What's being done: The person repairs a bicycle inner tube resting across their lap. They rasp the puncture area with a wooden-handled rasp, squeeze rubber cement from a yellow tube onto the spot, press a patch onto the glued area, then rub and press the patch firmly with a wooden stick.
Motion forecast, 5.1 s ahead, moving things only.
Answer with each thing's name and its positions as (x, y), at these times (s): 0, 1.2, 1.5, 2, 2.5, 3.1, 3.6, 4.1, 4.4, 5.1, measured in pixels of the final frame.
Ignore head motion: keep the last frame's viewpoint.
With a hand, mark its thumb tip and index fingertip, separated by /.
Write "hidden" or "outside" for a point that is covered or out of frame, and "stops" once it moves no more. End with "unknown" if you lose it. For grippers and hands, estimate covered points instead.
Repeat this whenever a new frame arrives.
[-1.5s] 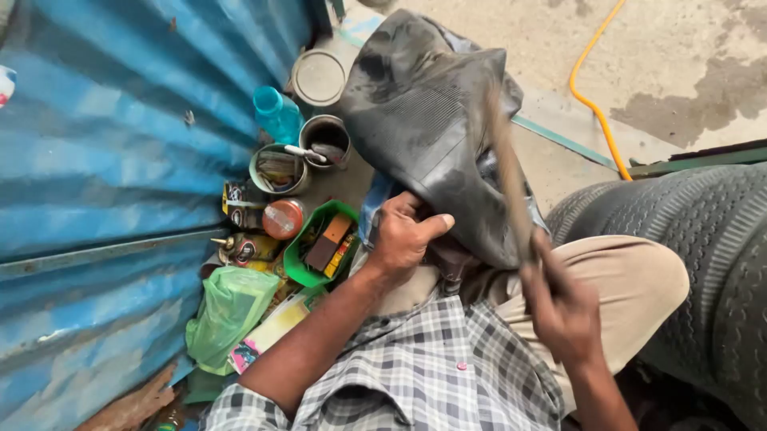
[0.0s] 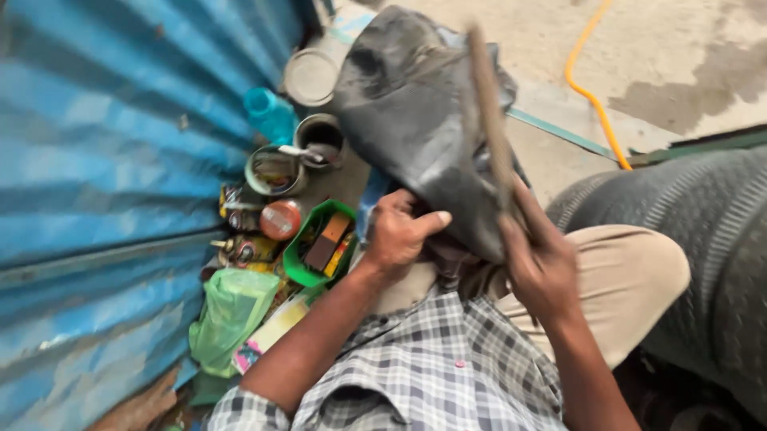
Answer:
long metal rasp: (495, 138) (463, 235) (457, 115) (436, 105) (416, 117) (462, 126) (466, 121) (464, 116) (441, 148) (468, 105)
black rubber inner tube: (425, 126) (413, 124) (411, 131) (405, 132) (393, 130) (398, 130) (405, 127) (412, 124) (422, 124) (425, 126)
left hand: (445, 217)/(449, 198) (433, 221)/(440, 201) (430, 220)/(436, 201) (427, 220)/(432, 201) (422, 217)/(424, 195) (424, 220)/(432, 203) (426, 217)/(434, 197) (432, 216)/(439, 197) (442, 216)/(447, 208) (438, 213)/(444, 196)
right hand: (505, 223)/(513, 182) (494, 280)/(492, 247) (478, 185)/(486, 149) (465, 174)/(471, 138) (453, 181)/(455, 148) (484, 201)/(490, 164) (488, 194)/(493, 160) (495, 189)/(497, 156) (480, 207)/(479, 172) (495, 172)/(495, 135)

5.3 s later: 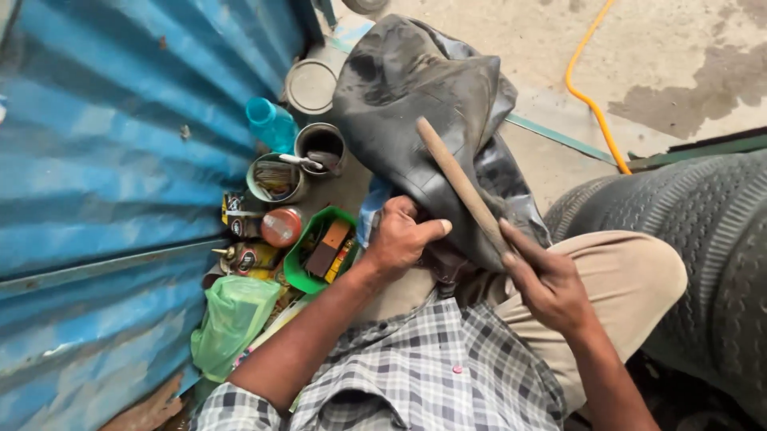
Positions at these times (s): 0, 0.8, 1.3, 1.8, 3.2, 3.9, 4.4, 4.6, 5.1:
long metal rasp: (471, 200) (454, 179) (457, 191) (473, 228) (529, 174) (475, 247) (465, 249) (404, 154) (410, 157)
black rubber inner tube: (429, 134) (419, 136) (409, 133) (423, 127) (420, 139) (412, 138) (404, 138) (406, 143) (400, 144)
left hand: (447, 226)/(452, 214) (441, 224)/(447, 217) (434, 223)/(437, 212) (447, 223)/(454, 212) (443, 227)/(448, 219) (442, 228)/(446, 221) (436, 231)/(442, 224) (429, 224)/(434, 214) (429, 226)/(434, 211)
right hand: (509, 261)/(503, 226) (485, 241)/(490, 205) (490, 256)/(491, 223) (495, 289)/(496, 256) (534, 255)/(545, 219) (501, 306)/(505, 275) (496, 298)/(498, 266) (448, 216)/(449, 179) (448, 220)/(451, 184)

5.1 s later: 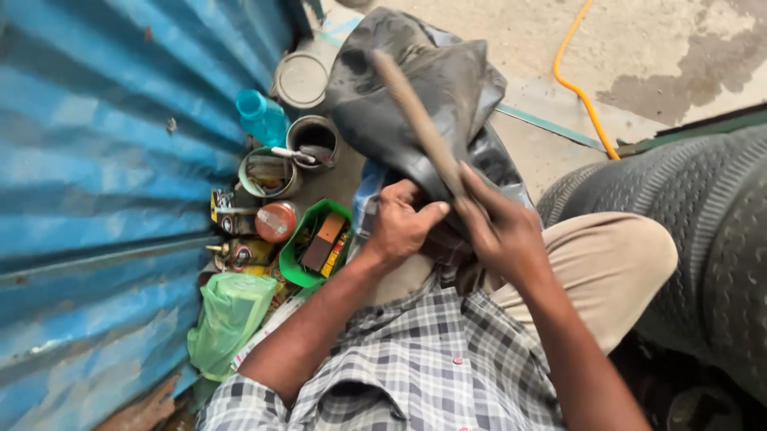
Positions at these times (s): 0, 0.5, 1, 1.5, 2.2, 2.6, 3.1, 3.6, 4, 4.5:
long metal rasp: (428, 135) (452, 165) (476, 196) (502, 181) (605, 251) (598, 250) (592, 257) (589, 251) stops
black rubber inner tube: (421, 120) (419, 123) (423, 126) (425, 140) (435, 153) (435, 164) (447, 164) (458, 160) (453, 168) (450, 169)
left hand: (445, 204)/(450, 191) (449, 210)/(451, 200) (458, 215)/(468, 198) (451, 220)/(456, 199) (444, 200)/(446, 182) (446, 209)/(444, 194) (449, 206)/(450, 190) (454, 201)/(456, 186) (436, 227)/(439, 206) (437, 224)/(436, 201)
right hand: (462, 201)/(467, 165) (477, 227)/(483, 192) (499, 269)/(502, 232) (509, 237)/(521, 209) (582, 315)/(596, 283) (576, 311)/(595, 285) (576, 319)/(591, 289) (573, 313)/(588, 284) stops

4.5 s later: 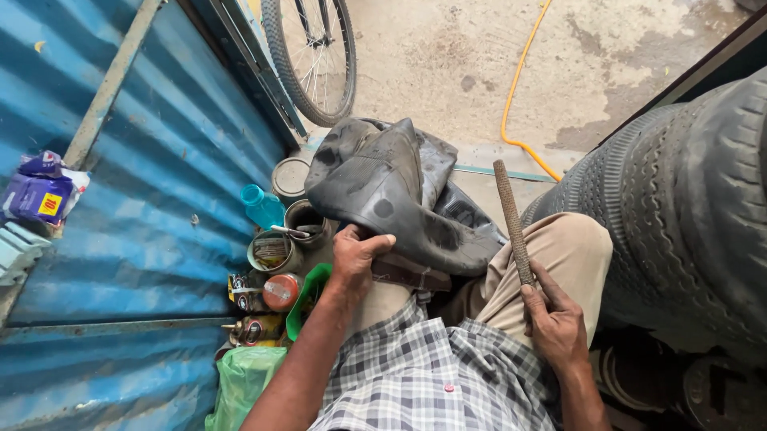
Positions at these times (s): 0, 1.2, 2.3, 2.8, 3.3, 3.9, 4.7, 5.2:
long metal rasp: (516, 233) (418, 233) (362, 163) (359, 168) (336, 183) (343, 166) (398, 238) (399, 227)
black rubber inner tube: (389, 195) (368, 179) (363, 179) (360, 177) (354, 178) (347, 175) stops
left hand: (391, 239)/(387, 223) (383, 238)/(369, 212) (384, 238)/(374, 213) (381, 234)/(371, 210) (379, 238)/(371, 214) (372, 233)/(361, 211) (371, 237)/(361, 216) (371, 232)/(358, 210)
right hand: (524, 290)/(531, 263) (451, 281)/(448, 253) (414, 220)/(409, 193) (408, 221)/(405, 193) (386, 218)/(377, 189) (393, 205)/(383, 177) (444, 265)/(431, 242) (442, 259)/(437, 234)

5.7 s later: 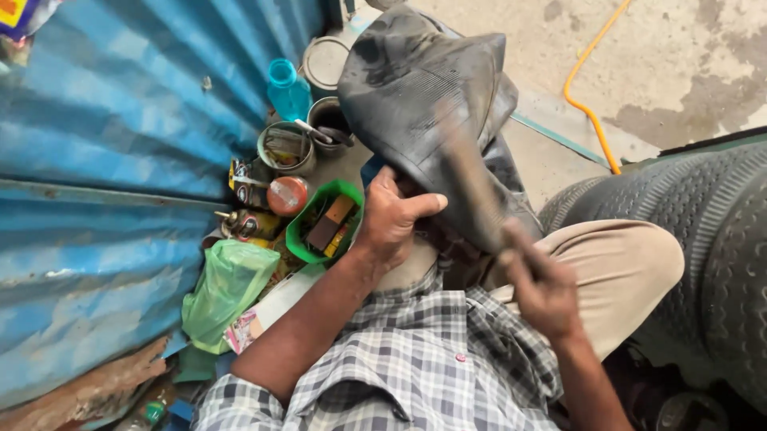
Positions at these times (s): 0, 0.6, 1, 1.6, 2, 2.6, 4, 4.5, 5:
long metal rasp: (481, 194) (470, 202) (502, 212) (471, 194) (513, 170) (466, 191) (517, 147) (511, 138) (494, 192)
left hand: (441, 198)/(428, 162) (450, 204)/(450, 169) (441, 203)/(446, 166) (441, 198)/(444, 164) (436, 200)/(437, 159) (434, 196)/(431, 163) (435, 200)/(430, 161) (437, 199)/(435, 162) (439, 202)/(437, 169)
right hand: (506, 249)/(512, 217) (493, 268)/(498, 235) (513, 276)/(519, 246) (500, 253)/(501, 221) (535, 244)/(535, 217) (512, 233)/(510, 202) (525, 214)/(530, 183) (521, 210)/(526, 181) (514, 259)/(519, 228)

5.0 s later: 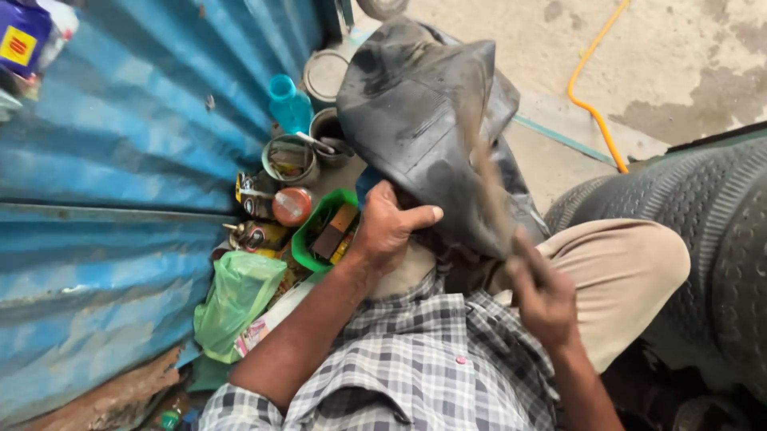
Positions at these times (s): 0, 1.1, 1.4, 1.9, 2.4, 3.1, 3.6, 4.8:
long metal rasp: (493, 198) (470, 199) (496, 113) (495, 106) (481, 100) (459, 205) (453, 181) (462, 298)
left hand: (437, 211)/(435, 177) (441, 207)/(440, 177) (441, 209)/(435, 175) (442, 209)/(430, 172) (441, 208)/(436, 174) (435, 201)/(426, 170) (439, 205)/(428, 170) (269, 190)/(265, 179)
right hand: (514, 264)/(518, 233) (500, 259)/(504, 227) (514, 188)/(523, 153) (509, 181)/(516, 148) (499, 174)/(506, 143) (498, 262)/(498, 232) (490, 237)/(491, 205) (505, 333)/(504, 306)

